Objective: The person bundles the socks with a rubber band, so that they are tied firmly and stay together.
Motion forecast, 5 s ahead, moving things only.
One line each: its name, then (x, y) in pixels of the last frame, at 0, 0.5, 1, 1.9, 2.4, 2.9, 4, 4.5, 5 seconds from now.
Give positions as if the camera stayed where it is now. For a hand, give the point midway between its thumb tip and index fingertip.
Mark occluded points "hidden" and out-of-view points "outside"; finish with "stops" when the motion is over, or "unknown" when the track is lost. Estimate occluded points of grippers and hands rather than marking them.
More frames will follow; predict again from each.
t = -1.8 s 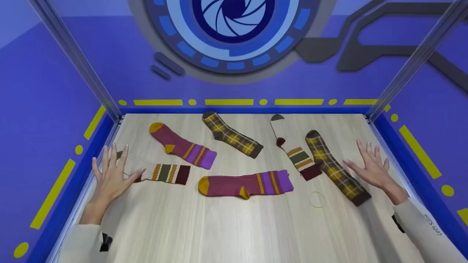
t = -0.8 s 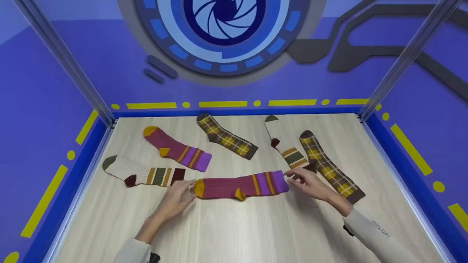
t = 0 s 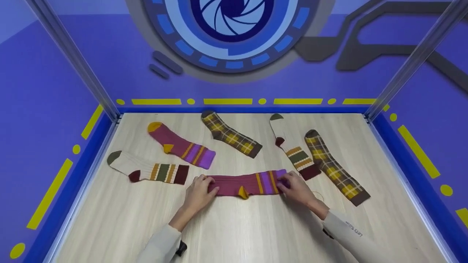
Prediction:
maroon sock with purple cuff: (244, 184) (245, 184) (244, 185) (243, 192) (244, 197) stops
maroon sock with purple cuff: (179, 147) (179, 147) (179, 147) (179, 147) (179, 147) (179, 147) (180, 146) (190, 149) (205, 155)
left hand: (219, 188) (221, 189) (203, 185) (202, 185) (206, 187) (198, 182) (167, 149) (178, 150) (174, 145)
right hand: (280, 185) (278, 186) (287, 182) (289, 185) (288, 186) (287, 181) (208, 168) (217, 171) (239, 169)

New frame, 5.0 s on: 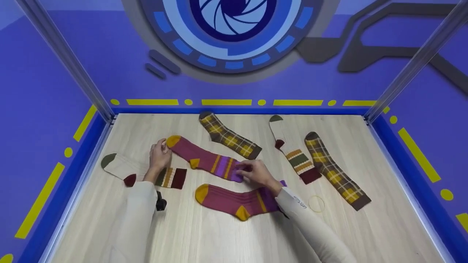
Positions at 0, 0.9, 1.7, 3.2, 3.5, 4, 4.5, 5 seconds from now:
maroon sock with purple cuff: (204, 159) (207, 159) (223, 161) (245, 200) stops
left hand: (171, 147) (176, 147) (184, 146) (203, 196) (201, 197) (202, 195) (201, 192) (209, 159)
right hand: (238, 172) (245, 175) (268, 162) (291, 193) (292, 192) (291, 193) (287, 187) (258, 164)

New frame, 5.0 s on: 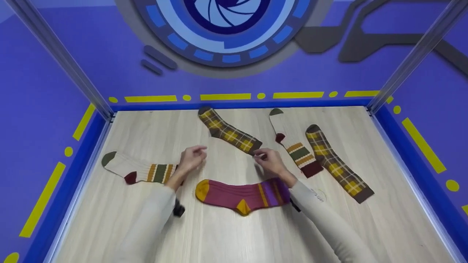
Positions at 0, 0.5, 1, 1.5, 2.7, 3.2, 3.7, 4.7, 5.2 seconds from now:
brown and yellow plaid sock: (227, 132) (229, 133) (239, 147) (237, 152) (233, 163) (239, 163) (246, 179) (245, 200) (245, 200)
left hand: (209, 155) (222, 142) (231, 155) (222, 155) (203, 152) (206, 147) (208, 164) (205, 189) (203, 189)
right hand: (258, 158) (256, 158) (265, 165) (271, 166) (277, 164) (284, 156) (296, 168) (293, 188) (294, 189)

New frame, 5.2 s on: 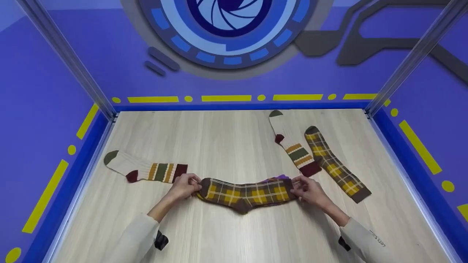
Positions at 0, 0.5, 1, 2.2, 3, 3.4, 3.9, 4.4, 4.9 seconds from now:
brown and yellow plaid sock: (332, 164) (332, 164) (332, 164) (333, 164) (338, 159) (333, 154) (305, 157) (288, 160) (268, 171)
left hand: (203, 188) (208, 175) (256, 153) (315, 147) (318, 134) (304, 127) (276, 131) (259, 137) (233, 153)
right hand: (293, 189) (304, 184) (342, 176) (366, 194) (381, 181) (380, 171) (346, 164) (327, 166) (314, 169)

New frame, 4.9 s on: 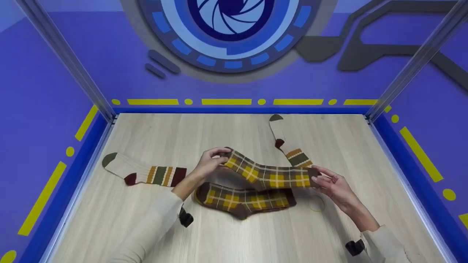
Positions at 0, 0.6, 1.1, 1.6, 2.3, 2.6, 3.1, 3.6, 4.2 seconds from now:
brown and yellow plaid sock: (267, 176) (248, 200) (246, 200) stops
cream sock with green and orange stripes: (142, 173) (142, 173) (142, 173) (142, 173) (142, 173) (142, 173) (142, 173) (143, 173) (169, 168)
left hand: (232, 157) (212, 187) (208, 195) (206, 196) (200, 191) (161, 176) (123, 170) (126, 170) (146, 170)
right hand: (314, 175) (296, 191) (292, 191) (292, 191) (285, 200) (284, 192) (229, 174) (174, 190) (204, 175)

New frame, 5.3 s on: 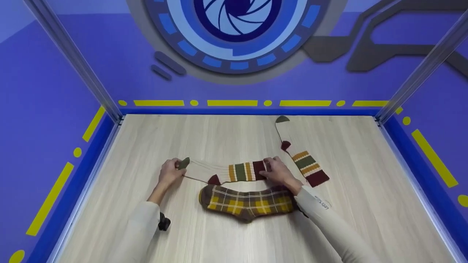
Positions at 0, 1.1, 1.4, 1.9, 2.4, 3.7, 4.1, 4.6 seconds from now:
cream sock with green and orange stripes: (221, 172) (227, 164) (235, 165) (246, 177) (251, 202) stops
left hand: (186, 169) (189, 159) (195, 158) (204, 168) (210, 190) (203, 192) (225, 161) (281, 144)
right hand: (264, 170) (271, 159) (282, 156) (296, 169) (300, 194) (303, 194) (318, 186) (324, 182)

